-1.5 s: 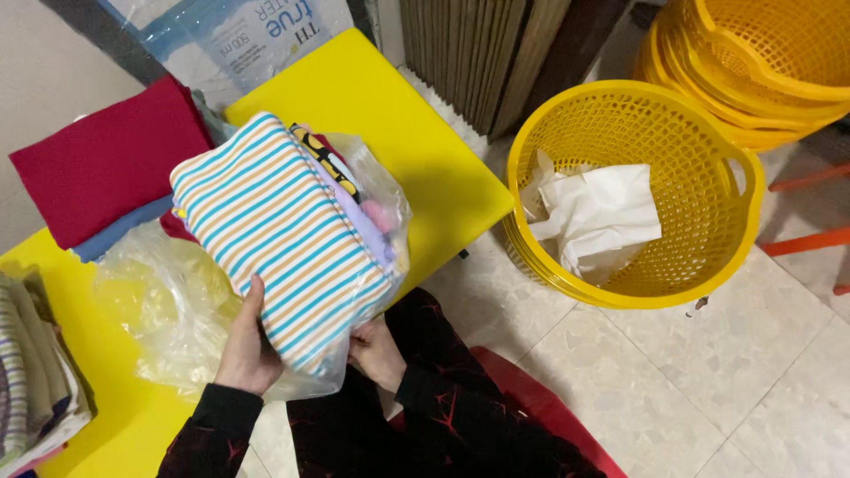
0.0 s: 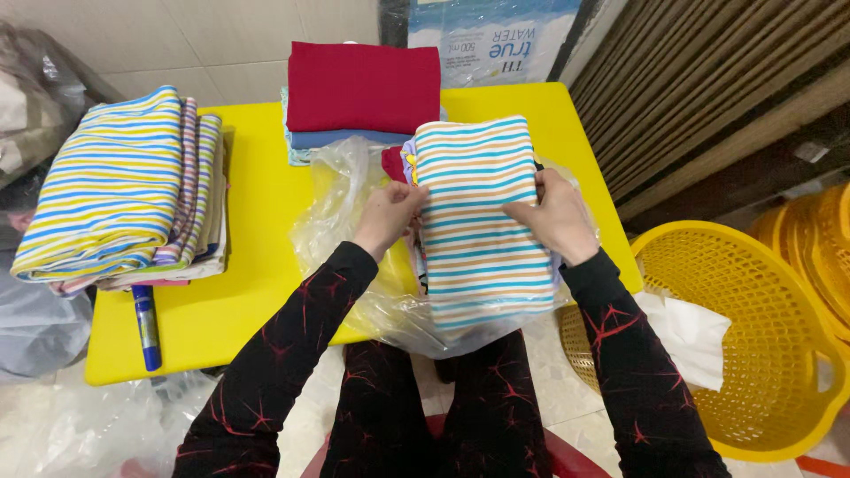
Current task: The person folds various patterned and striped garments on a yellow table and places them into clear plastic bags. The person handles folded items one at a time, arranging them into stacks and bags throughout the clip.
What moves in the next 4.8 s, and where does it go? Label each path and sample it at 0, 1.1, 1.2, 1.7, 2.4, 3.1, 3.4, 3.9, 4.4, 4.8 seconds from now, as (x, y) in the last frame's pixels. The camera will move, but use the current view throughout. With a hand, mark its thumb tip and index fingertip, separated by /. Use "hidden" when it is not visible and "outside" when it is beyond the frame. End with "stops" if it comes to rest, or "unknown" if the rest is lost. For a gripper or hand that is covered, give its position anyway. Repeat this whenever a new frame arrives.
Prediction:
clear plastic bag: (432, 266) (432, 266) (432, 266) (433, 262) (432, 254) (414, 241) (425, 244) (476, 259) stops
teal and orange striped garment: (481, 219) (363, 242) (360, 241) (361, 235) (368, 240) (365, 244) (370, 224) (414, 238) stops
lavender cartoon print garment: (414, 239) (414, 239) (414, 239) (414, 239) (414, 239) (414, 239) (414, 239) (414, 239) (480, 232) (500, 215)
left hand: (424, 190)/(421, 200) (338, 203)/(313, 152) (336, 198)/(313, 147) (359, 307)/(337, 302) (353, 333)/(329, 309) (298, 117)/(287, 100) (403, 242)/(400, 240) (413, 267)/(401, 255) (447, 288)/(434, 293) (454, 237)/(460, 233)
right hand: (507, 207)/(530, 187) (372, 231)/(364, 210) (371, 228)/(364, 209) (394, 311)/(391, 301) (361, 302)/(341, 297) (370, 247)/(347, 223) (591, 182)/(596, 179) (558, 328)/(554, 304) (528, 309)/(535, 309) (507, 308)/(532, 241)

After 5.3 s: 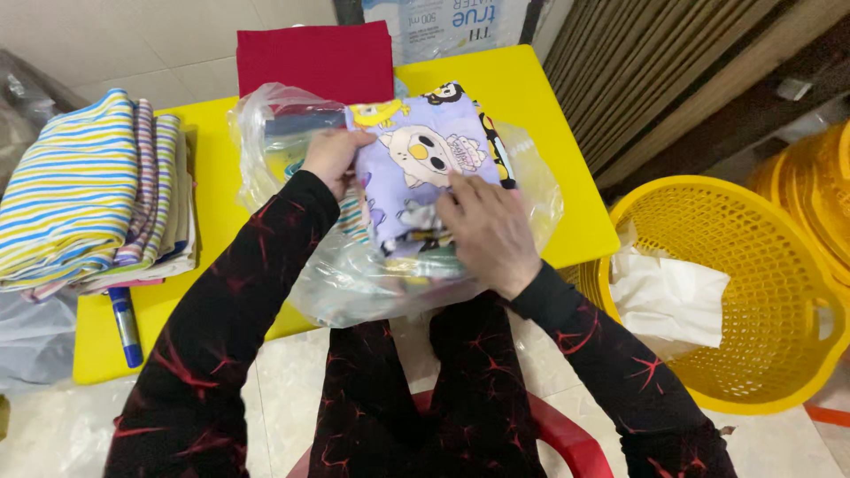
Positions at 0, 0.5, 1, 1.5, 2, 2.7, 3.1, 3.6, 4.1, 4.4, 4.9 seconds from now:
clear plastic bag: (396, 226) (396, 226) (384, 235) (371, 232) (381, 227) (377, 223) (374, 232) (354, 234) (377, 202) (397, 194) (412, 203)
lavender cartoon print garment: (422, 166) (309, 209) (305, 194) (320, 223) (311, 240) (328, 242) (328, 242) (328, 242) (321, 233) (321, 239) (326, 243)
left hand: (370, 136)/(371, 133) (278, 205)/(280, 177) (287, 265)/(269, 271) (287, 261)/(269, 247) (214, 152)/(208, 156) (387, 209)/(367, 178) (433, 175)/(402, 113) (364, 150)/(355, 116) (296, 159)/(292, 152) (243, 188)/(221, 149) (235, 214)/(227, 214)
right hand: (460, 223)/(446, 197) (325, 268)/(321, 258) (335, 217)/(323, 199) (337, 283)/(330, 275) (313, 229)/(290, 184) (476, 194)/(498, 132) (520, 165)/(541, 128) (495, 133)/(499, 126) (473, 103)/(461, 84) (317, 246)/(298, 236) (298, 265)/(279, 227)

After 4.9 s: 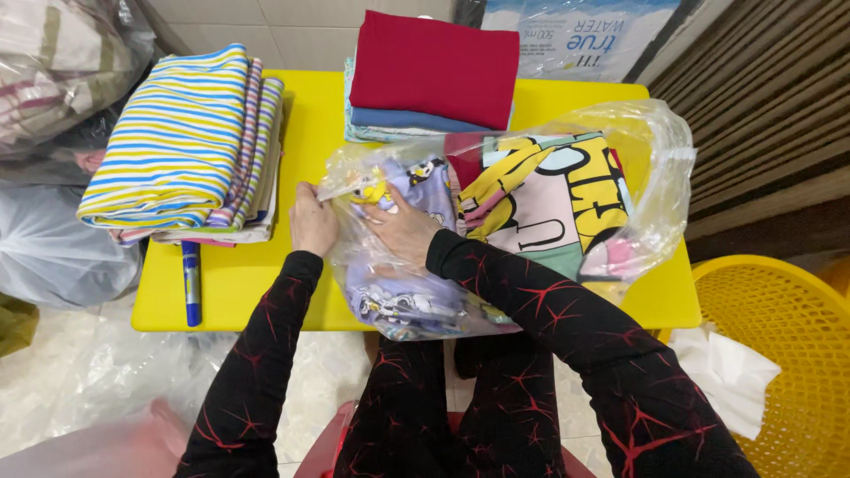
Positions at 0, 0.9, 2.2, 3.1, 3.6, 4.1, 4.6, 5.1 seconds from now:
lavender cartoon print garment: (405, 246) (406, 247) (417, 242) (408, 227) (409, 230) (401, 240) (424, 245) (404, 233)
left hand: (326, 197)/(318, 195) (372, 336)/(374, 311) (399, 164)/(395, 137) (415, 282)/(429, 197) (418, 274)/(436, 197) (326, 151)/(316, 132) (406, 229)/(411, 216) (395, 209)/(395, 179)
right hand: (378, 263)/(368, 221) (437, 318)/(419, 303) (393, 241)/(396, 193) (458, 247)/(465, 237) (459, 244)/(467, 238) (373, 233)/(369, 209) (392, 210)/(386, 186) (429, 261)/(405, 225)

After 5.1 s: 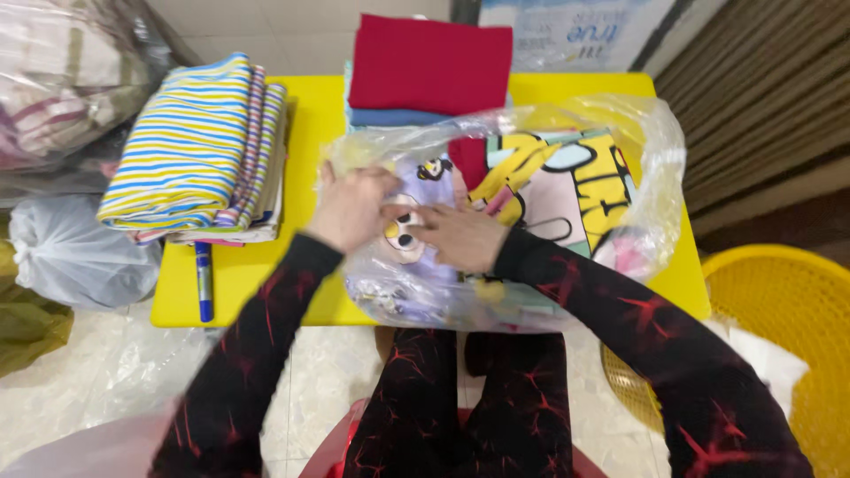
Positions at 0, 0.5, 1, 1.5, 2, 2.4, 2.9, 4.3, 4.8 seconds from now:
left hand: (398, 209)/(398, 179) (174, 261)/(172, 251) (121, 229)/(140, 228) (141, 227)/(143, 221) (131, 228)/(172, 227) (91, 217)/(179, 184) (154, 163)/(164, 155) (177, 203)/(122, 173) (193, 217)/(169, 167)
right hand: (433, 260)/(409, 224) (260, 205)/(254, 185) (268, 176)/(276, 185) (242, 165)/(253, 195) (214, 166)/(219, 164) (214, 142)/(210, 141) (222, 137)/(235, 161) (216, 148)/(212, 155) (223, 135)/(226, 147)

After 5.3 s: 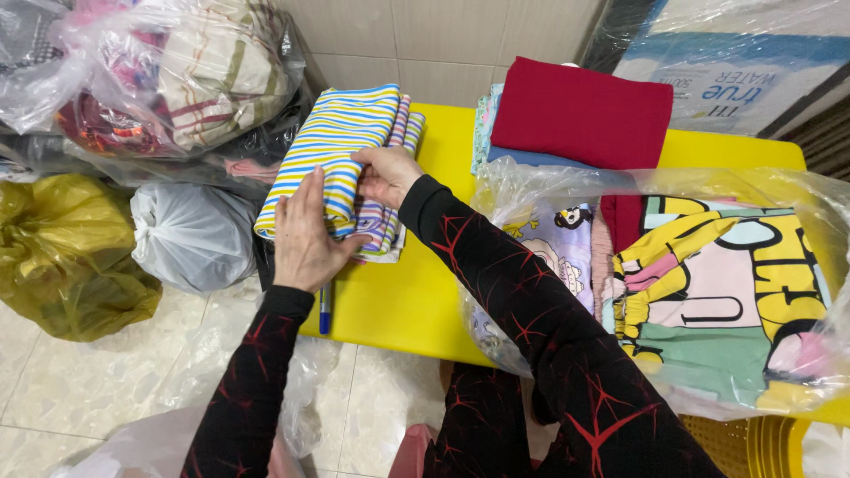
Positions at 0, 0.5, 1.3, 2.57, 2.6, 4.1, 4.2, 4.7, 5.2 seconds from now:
clear plastic bag: (657, 285) (657, 285) (657, 285) (661, 280) (665, 282) (656, 279) (659, 268) (680, 292) (680, 292)
blue and yellow striped garment: (329, 157) (334, 162) (646, 211) (571, 241) (571, 238) (564, 272) (567, 279) (553, 265) (567, 267)
left hand: (355, 234)/(314, 170) (303, 223)/(306, 184) (616, 306)/(658, 247) (556, 366)/(549, 332) (555, 367)/(553, 337) (572, 157)/(584, 105) (617, 169)/(638, 121) (585, 186)/(602, 151) (572, 310)/(562, 298)
right hand: (354, 153)/(349, 152) (352, 119)/(338, 123) (678, 171)/(659, 153) (608, 265)/(603, 246) (607, 271)/(604, 252) (545, 253)/(541, 210) (541, 238)/(536, 202) (515, 238)/(510, 204) (597, 289)/(583, 271)

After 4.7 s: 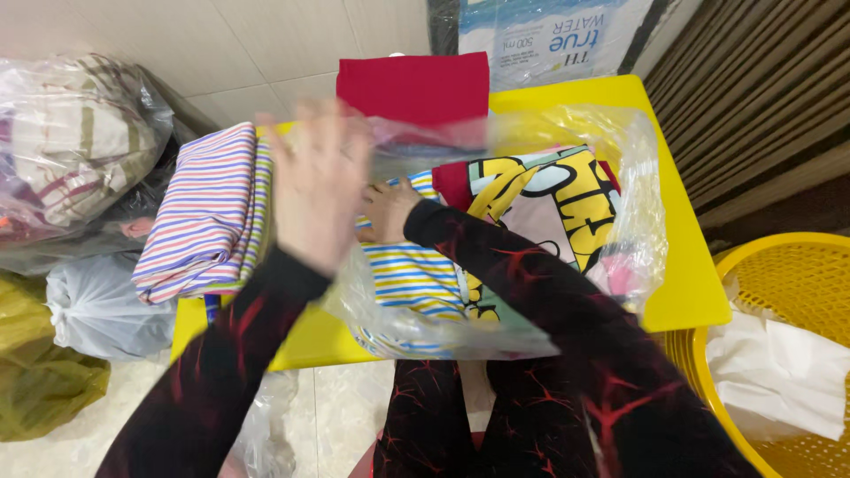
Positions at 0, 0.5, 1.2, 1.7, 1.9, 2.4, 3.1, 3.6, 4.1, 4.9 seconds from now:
pink-purple and green striped garments: (203, 212) (203, 212) (203, 212) (203, 212) (203, 212) (203, 212) (203, 212) (204, 211) (197, 205) (183, 196)
left hand: (347, 182)/(349, 148) (396, 294)/(389, 285) (431, 297)/(427, 203) (428, 294)/(441, 215) (417, 244)/(395, 189) (375, 247)/(368, 219) (223, 283)/(205, 244) (176, 276)/(165, 259) (95, 286)/(148, 239) (157, 269)/(127, 251)
right hand: (359, 237)/(352, 206) (435, 266)/(423, 252) (461, 250)/(464, 235) (452, 239)/(444, 229) (426, 229)/(418, 205) (403, 248)/(397, 238) (270, 218)/(278, 221) (214, 218)/(220, 233) (210, 199)/(200, 209) (184, 170)/(168, 177)

